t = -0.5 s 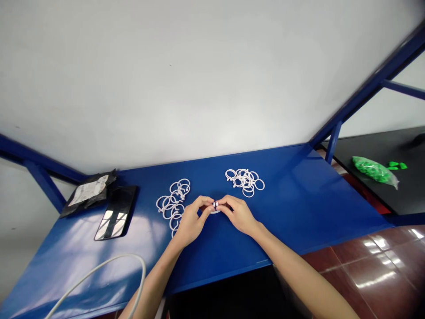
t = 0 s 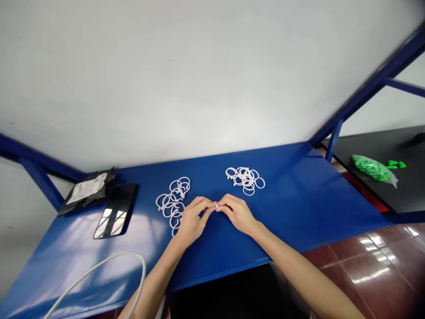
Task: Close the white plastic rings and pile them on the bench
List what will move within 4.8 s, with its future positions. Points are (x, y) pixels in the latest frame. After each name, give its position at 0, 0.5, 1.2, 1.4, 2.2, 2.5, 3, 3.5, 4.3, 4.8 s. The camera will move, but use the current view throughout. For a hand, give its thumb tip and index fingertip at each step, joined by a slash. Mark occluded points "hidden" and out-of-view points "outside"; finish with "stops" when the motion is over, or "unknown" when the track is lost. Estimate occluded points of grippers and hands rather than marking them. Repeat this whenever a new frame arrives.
white plastic ring: (216, 206) (216, 208) (240, 180) hidden hidden hidden hidden hidden hidden hidden
white plastic ring: hidden hidden hidden (188, 192) (214, 209) (215, 210) (230, 185) hidden hidden hidden
white plastic ring: hidden hidden hidden hidden hidden hidden hidden (196, 198) (215, 206) (216, 209)
white plastic ring: hidden hidden hidden hidden hidden hidden hidden (195, 193) (208, 206) (210, 210)
left hand: (214, 206)/(217, 209) (215, 208)/(219, 211) (187, 193)/(187, 190) (195, 194)/(195, 191) (210, 206)/(214, 210) (210, 209)/(217, 215) (194, 195)/(193, 189) (197, 196)/(198, 197) (212, 212)/(212, 199) (208, 210)/(211, 202)
right hand: (217, 206)/(216, 210) (217, 208)/(215, 212) (240, 183)/(237, 178) (224, 196)/(220, 190) (217, 209)/(213, 211) (218, 210)/(216, 215) (229, 191)/(228, 190) (225, 195)/(224, 189) (218, 202)/(212, 202) (215, 205)/(209, 203)

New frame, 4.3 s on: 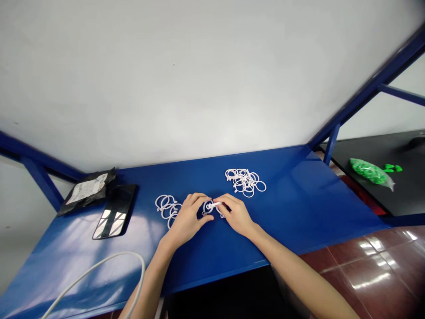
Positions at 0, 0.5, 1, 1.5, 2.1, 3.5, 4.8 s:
white plastic ring: (214, 207) (215, 211) (214, 222) (208, 212) (207, 215) (209, 215) (215, 211)
white plastic ring: (208, 207) (209, 212) (212, 224) (197, 203) (198, 204) (203, 207) (189, 200)
left hand: (211, 214)/(212, 201) (208, 211)/(211, 203) (211, 212)/(220, 204) (193, 198)/(199, 200) (197, 199)/(200, 201) (202, 199)/(205, 200) (211, 208)/(214, 214)
right hand: (218, 204)/(212, 203) (215, 206)/(209, 204) (213, 215)/(205, 214) (211, 216)/(208, 219) (209, 222)/(207, 227) (214, 213)/(215, 221) (219, 210)/(214, 213)

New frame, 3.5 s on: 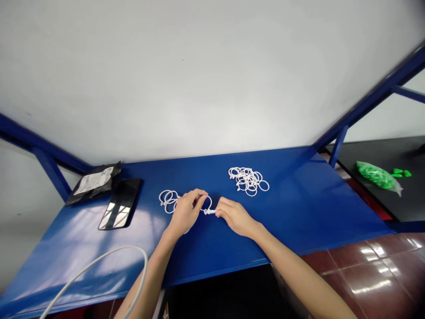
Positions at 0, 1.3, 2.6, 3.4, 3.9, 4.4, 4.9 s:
white plastic ring: (211, 212) (217, 208) (240, 191) stops
white plastic ring: (205, 204) (192, 196) (216, 207) stops
left hand: (205, 196)/(207, 196) (214, 205)/(216, 211) (213, 205)/(214, 196) (215, 204)/(214, 205) (214, 202)/(215, 201) (216, 203)/(217, 203) (215, 205)/(221, 207)
right hand: (216, 210)/(217, 217) (221, 207)/(216, 210) (215, 207)/(211, 203) (225, 195)/(219, 197) (220, 201)/(217, 200) (219, 205)/(216, 206) (219, 206)/(216, 210)

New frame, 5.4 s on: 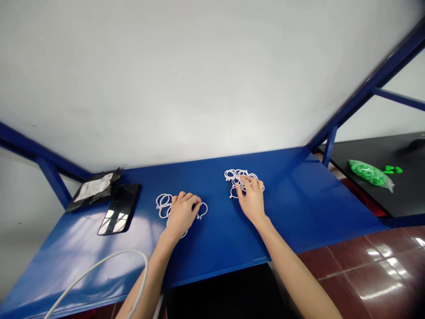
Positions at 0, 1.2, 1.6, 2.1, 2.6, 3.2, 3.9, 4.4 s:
white plastic ring: (202, 210) (215, 205) (215, 206) (215, 205) (242, 180) hidden hidden hidden
white plastic ring: hidden hidden hidden hidden (173, 198) (214, 205) (215, 210) (216, 199)
left hand: (200, 202)/(201, 204) (211, 203)/(213, 203) (212, 205)/(213, 209) (213, 207)/(216, 208) (171, 202)/(177, 195) (212, 207)/(215, 204) (213, 208)/(215, 210) (206, 203)/(208, 200)
right hand: (240, 183)/(239, 176) (215, 204)/(214, 204) (217, 205)/(215, 208) (217, 206)/(213, 207) (242, 181)/(239, 178) (216, 207)/(211, 204) (218, 208)/(212, 210) (218, 202)/(215, 201)

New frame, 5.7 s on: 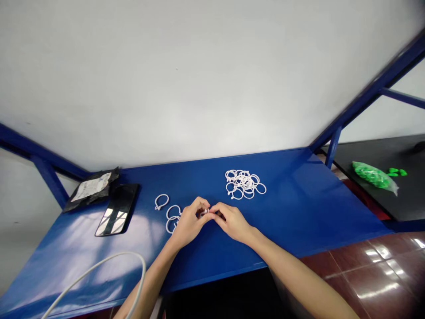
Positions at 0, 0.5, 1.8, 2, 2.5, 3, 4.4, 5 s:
white plastic ring: (206, 212) (212, 209) (236, 185) hidden hidden hidden hidden hidden
white plastic ring: (174, 213) (174, 213) (188, 203) (190, 202) (211, 207) (216, 197) (213, 210) (239, 184)
left hand: (213, 212)/(208, 210) (210, 206)/(211, 206) (184, 202)/(191, 197) (190, 201)/(197, 197) (209, 211)/(206, 206) (204, 200)/(204, 199) (209, 208)/(215, 213) (178, 213)/(179, 210)
right hand: (210, 214)/(209, 214) (214, 207)/(212, 207) (236, 189)/(234, 187) (231, 192)/(229, 189) (214, 210)/(209, 198) (217, 206)/(216, 206) (216, 212)/(211, 215) (237, 187)/(236, 186)

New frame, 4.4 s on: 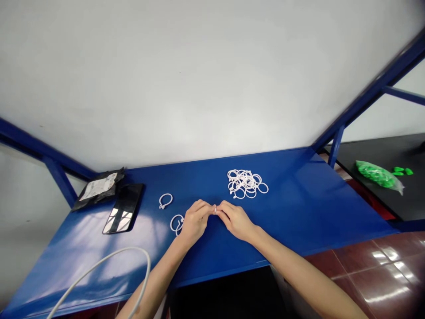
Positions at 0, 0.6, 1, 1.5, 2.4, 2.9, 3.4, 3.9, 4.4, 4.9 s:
white plastic ring: (215, 209) (241, 184) hidden hidden hidden hidden hidden hidden hidden hidden
white plastic ring: (177, 222) (177, 222) (178, 220) (219, 208) (215, 211) (215, 206) (238, 185) hidden hidden hidden
white plastic ring: (181, 229) (181, 229) (181, 229) (181, 229) (181, 229) (181, 229) (180, 217) (218, 202) (215, 202) (214, 207)
left hand: (212, 208)/(217, 213) (181, 212)/(182, 209) (183, 233)/(183, 232) (213, 215)/(217, 214) (213, 213)/(215, 214) (211, 209)/(216, 206) (183, 224)/(182, 224) (214, 204)/(217, 206) (215, 206)/(216, 207) (212, 210)/(215, 214)
right hand: (218, 211)/(213, 214) (239, 187)/(238, 186) (236, 189)/(235, 188) (218, 204)/(215, 202) (216, 211)/(213, 214) (218, 208)/(214, 207) (238, 188)/(235, 188) (221, 203)/(217, 202) (219, 207)/(215, 207) (218, 212)/(214, 215)

